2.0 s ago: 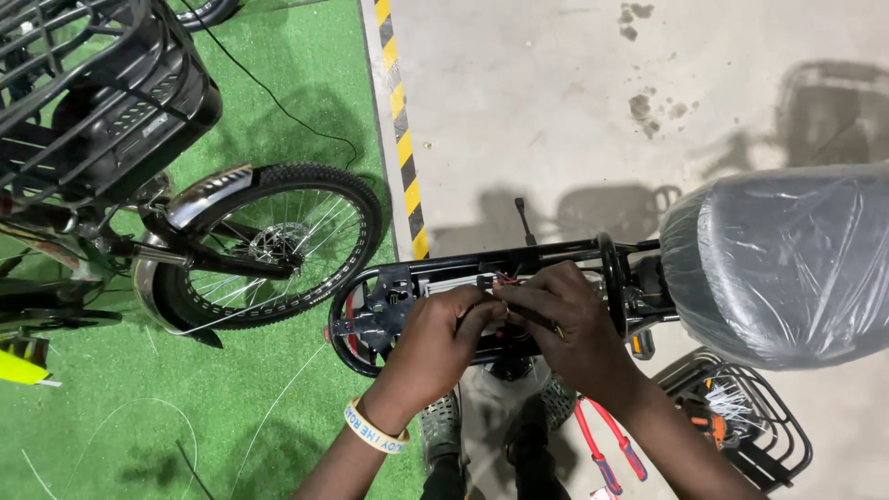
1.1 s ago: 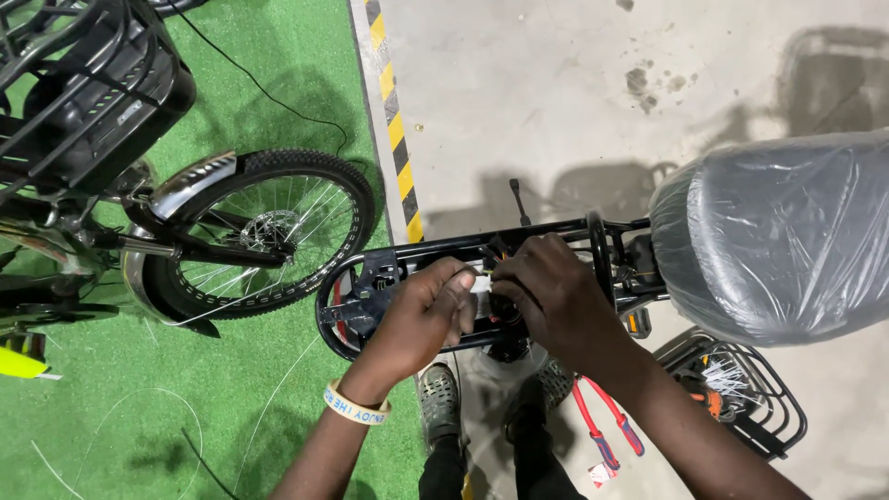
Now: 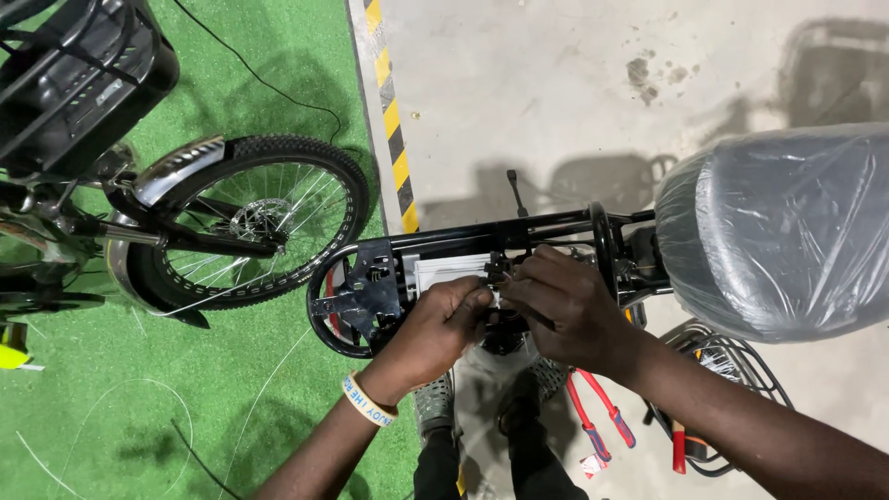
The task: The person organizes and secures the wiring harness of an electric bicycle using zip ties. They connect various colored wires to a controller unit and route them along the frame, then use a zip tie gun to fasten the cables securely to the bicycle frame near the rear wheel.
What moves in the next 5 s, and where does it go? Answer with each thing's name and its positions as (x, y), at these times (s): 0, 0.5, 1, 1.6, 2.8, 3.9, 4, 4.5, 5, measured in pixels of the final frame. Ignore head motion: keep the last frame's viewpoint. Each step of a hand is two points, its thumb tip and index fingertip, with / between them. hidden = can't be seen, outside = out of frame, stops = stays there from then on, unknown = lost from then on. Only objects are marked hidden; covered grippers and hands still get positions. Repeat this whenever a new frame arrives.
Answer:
silver controller box: (450, 274) (450, 274) (450, 274) (450, 274) (433, 268) (423, 289) (425, 290) (400, 299) (400, 299)
multicolored wire bundle with connectors: (500, 278) (499, 279) (507, 281) (500, 272) (491, 262) (494, 304) stops
long thin black cable with plug: hidden hidden hidden hidden (600, 330) (559, 317) (558, 319) (571, 316) (586, 375)
left hand: (485, 289)/(491, 318) (474, 302)/(482, 330) (484, 303)/(490, 334) (473, 305)/(483, 323) (418, 304)/(411, 229) (461, 324)/(446, 292) (465, 325)/(453, 296) (461, 345)/(452, 318) (543, 397)/(542, 391)
right hand: (499, 293)/(503, 298) (507, 304)/(510, 301) (513, 306)/(509, 309) (514, 298)/(512, 292) (575, 339)/(582, 326) (492, 321)/(498, 290) (486, 314)/(491, 289) (515, 300)/(510, 292) (583, 365)/(585, 352)

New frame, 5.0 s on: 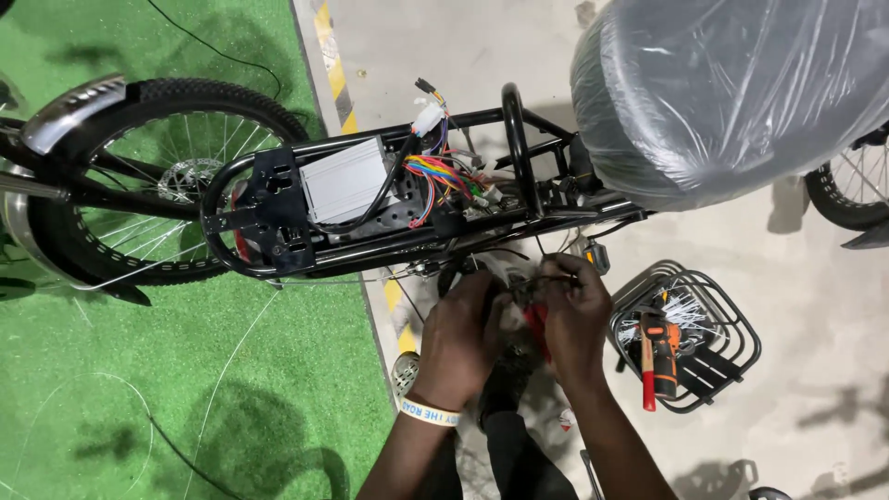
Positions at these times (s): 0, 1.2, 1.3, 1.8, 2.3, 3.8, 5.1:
multicolored wire bundle with connectors: (440, 176) (375, 158) (375, 158) (422, 158) (474, 159) (425, 157) (434, 129)
long thin black cable with plug: (553, 278) (532, 331) (536, 327) (562, 313) (574, 235) hidden hidden
left hand: (504, 303)/(503, 297) (468, 204)/(470, 203) (475, 216)/(453, 194) (477, 194)/(470, 162) (460, 89)/(465, 97) (400, 208)/(403, 159) (412, 184)/(424, 147)
right hand: (549, 273)/(550, 261) (536, 384)/(528, 365) (558, 379)/(550, 300) (548, 334)/(541, 301) (509, 223)/(489, 214) (484, 258)/(479, 239) (442, 220)/(454, 159)

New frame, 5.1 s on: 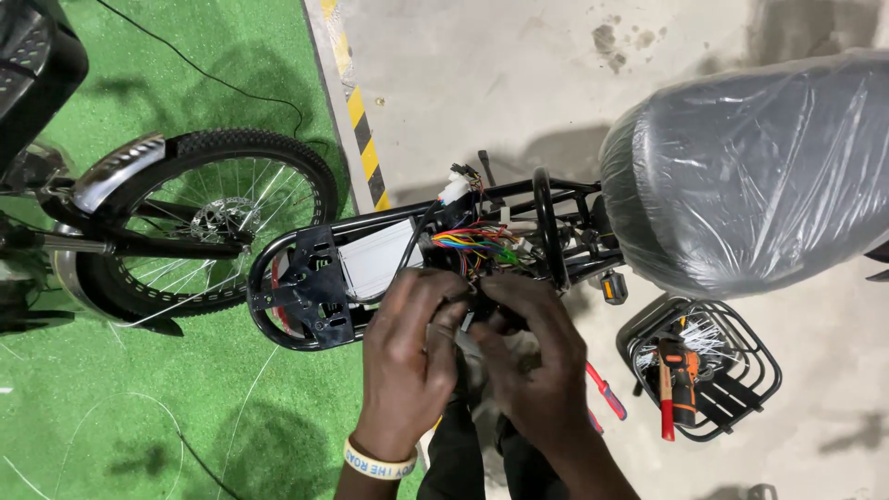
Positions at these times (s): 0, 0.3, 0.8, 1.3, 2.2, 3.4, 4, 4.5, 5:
multicolored wire bundle with connectors: (469, 243) (482, 245) (487, 233) (495, 245) (493, 241) (513, 250) (494, 227) (502, 234) (489, 223)
left hand: (453, 316)/(464, 289) (455, 274)/(470, 260) (458, 217)/(468, 207) (472, 264)/(467, 238) (470, 259)/(475, 245) (477, 255)/(494, 230) (480, 216)/(469, 208) (494, 230)/(481, 218) (513, 263)/(521, 262)
right hand: (478, 336)/(488, 288) (489, 311)/(485, 288) (509, 311)/(515, 286) (503, 297)/(498, 270) (499, 269)/(500, 253) (486, 353)/(478, 329) (499, 294)/(507, 253) (500, 291)/(507, 258) (512, 295)/(510, 257)

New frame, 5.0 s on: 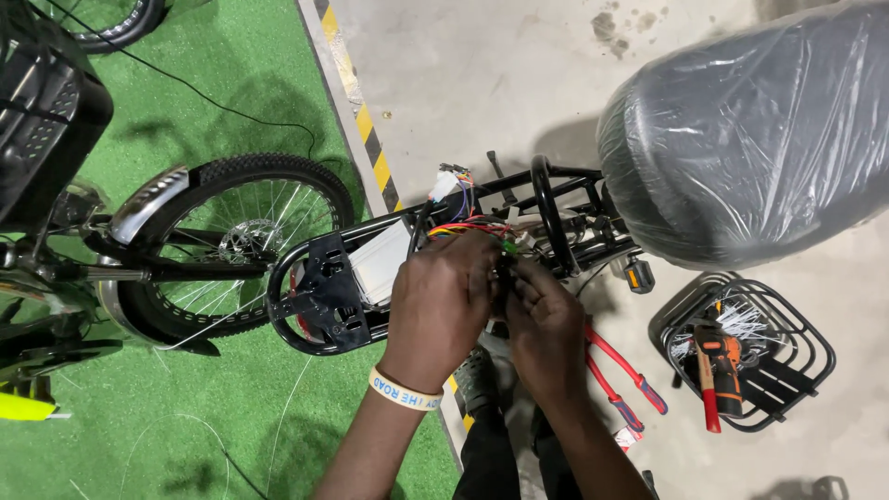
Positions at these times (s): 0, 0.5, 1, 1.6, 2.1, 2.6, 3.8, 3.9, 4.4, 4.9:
multicolored wire bundle with connectors: (469, 229) (469, 250) (477, 248) (483, 245) (481, 245) (483, 245) (491, 241) (491, 242) (483, 240) (482, 239)
left hand: (492, 264)/(500, 261) (460, 291)/(465, 284) (468, 284)/(474, 273) (471, 273)/(470, 261) (475, 269)/(465, 267) (478, 267)/(462, 275) (475, 270)/(457, 282) (475, 271)/(460, 282) (479, 273)/(463, 285) (474, 275)/(461, 295)
right hand: (505, 294)/(499, 257) (474, 319)/(485, 270) (494, 307)/(493, 289) (496, 308)/(499, 289) (489, 311)/(499, 295) (498, 306)/(504, 293) (497, 312)/(502, 301) (495, 313)/(500, 302) (501, 308)/(505, 289) (501, 309)/(500, 292)

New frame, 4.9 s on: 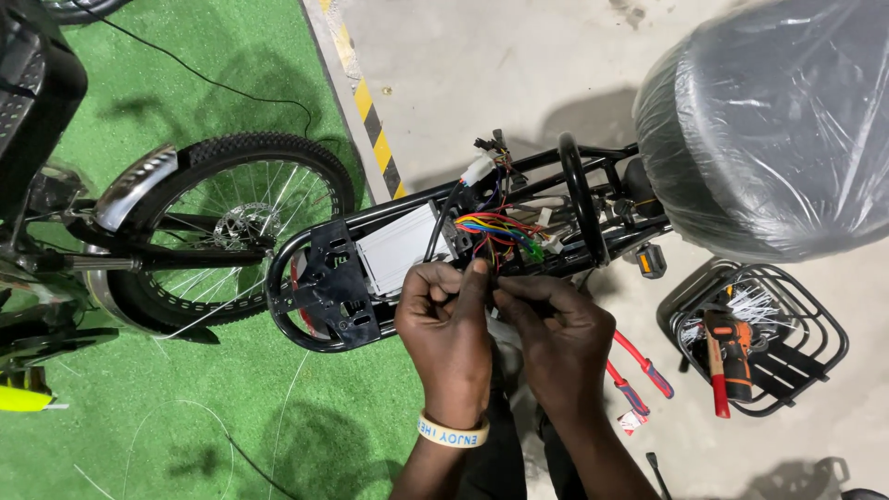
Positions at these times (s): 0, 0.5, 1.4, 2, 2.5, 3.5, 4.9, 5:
silver controller box: (400, 246) (400, 246) (429, 241) (420, 250) (416, 267) (392, 247) hidden hidden
multicolored wire bundle with connectors: (492, 231) (491, 235) (492, 234) (493, 251) (511, 268) (511, 268) hidden hidden
left hand: (478, 268)/(464, 289) (478, 272)/(470, 291) (434, 270)/(427, 213) (416, 303)/(418, 293) (460, 321)/(460, 281) (497, 315)/(435, 254) (566, 363)/(568, 359) (561, 354)/(566, 349)
right hand: (505, 304)/(504, 286) (500, 302)/(502, 285) (478, 316)/(499, 281) (436, 376)/(464, 298) (528, 331)/(525, 297) (539, 322)/(532, 269) (595, 289)/(597, 280) (588, 288)/(597, 278)

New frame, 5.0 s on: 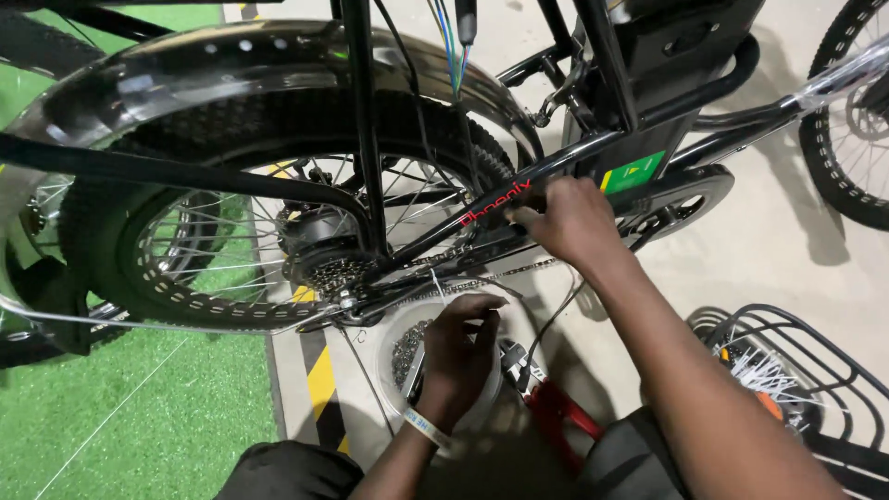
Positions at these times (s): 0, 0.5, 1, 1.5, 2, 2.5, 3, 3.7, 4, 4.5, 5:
long thin black cable with plug: (547, 322) (547, 322) (547, 322) (557, 350) (559, 291) (595, 330) (537, 323) (527, 306) (555, 302) (573, 291) (564, 259)
short black motor cable: hidden (496, 272) (509, 267) (521, 287) (518, 282) (518, 282) (518, 282) (498, 279) (510, 280) (536, 277) (539, 267)
left hand: (494, 320)/(500, 304) (502, 282)/(484, 281) (534, 265)/(507, 253) (506, 255)/(514, 265) (521, 344)/(528, 332) (565, 354)/(572, 363) (497, 324)/(502, 317) (502, 284)/(499, 301) (515, 287)/(511, 290) (512, 274)/(514, 271) (533, 271)/(526, 252)
right hand: (517, 217)/(527, 207) (526, 195)/(542, 201) (490, 210)/(483, 194) (537, 299)/(554, 270) (606, 224)/(591, 234) (588, 238)/(606, 210) (547, 331)/(541, 325) (511, 319)/(504, 296) (546, 309)/(534, 296) (536, 307)/(548, 289) (543, 265)/(554, 285)

